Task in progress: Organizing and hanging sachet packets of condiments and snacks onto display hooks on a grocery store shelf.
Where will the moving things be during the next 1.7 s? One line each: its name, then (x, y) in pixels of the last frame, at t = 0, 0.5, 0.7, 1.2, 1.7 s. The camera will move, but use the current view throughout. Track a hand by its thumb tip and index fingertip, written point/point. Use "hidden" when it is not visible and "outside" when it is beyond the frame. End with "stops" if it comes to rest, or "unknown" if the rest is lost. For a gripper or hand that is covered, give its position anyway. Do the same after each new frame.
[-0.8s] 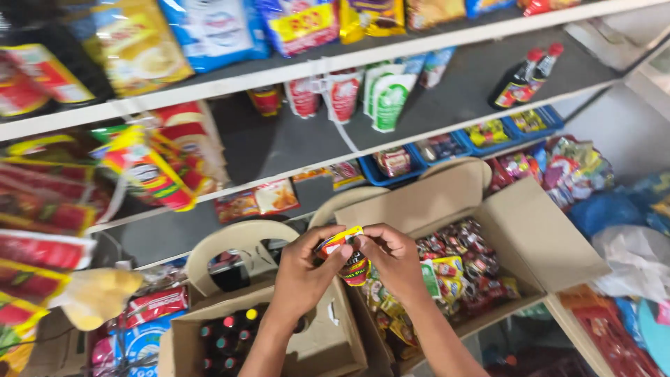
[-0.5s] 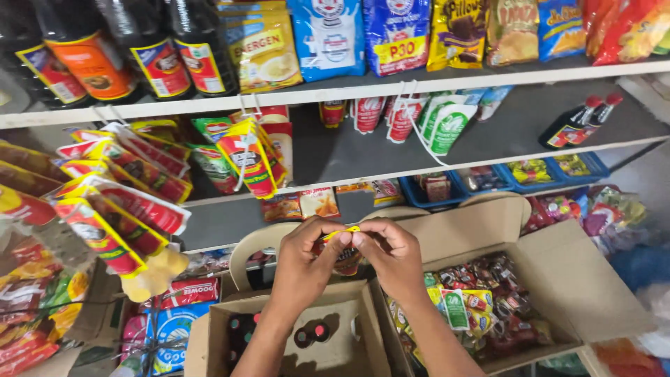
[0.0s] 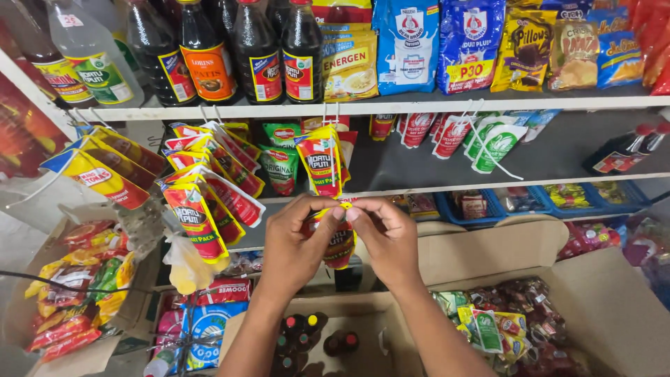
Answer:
red and yellow soy sauce sachet: (336, 237) (319, 221) (319, 218) (320, 206) (326, 182)
left hand: (341, 212)/(337, 204) (321, 190)/(318, 185) (320, 188)/(318, 182) (321, 177)/(319, 173) (323, 151)/(320, 145)
right hand: (352, 213)/(350, 206) (337, 194)/(336, 190) (338, 191)/(336, 187) (337, 182)/(335, 179) (339, 155)/(338, 153)

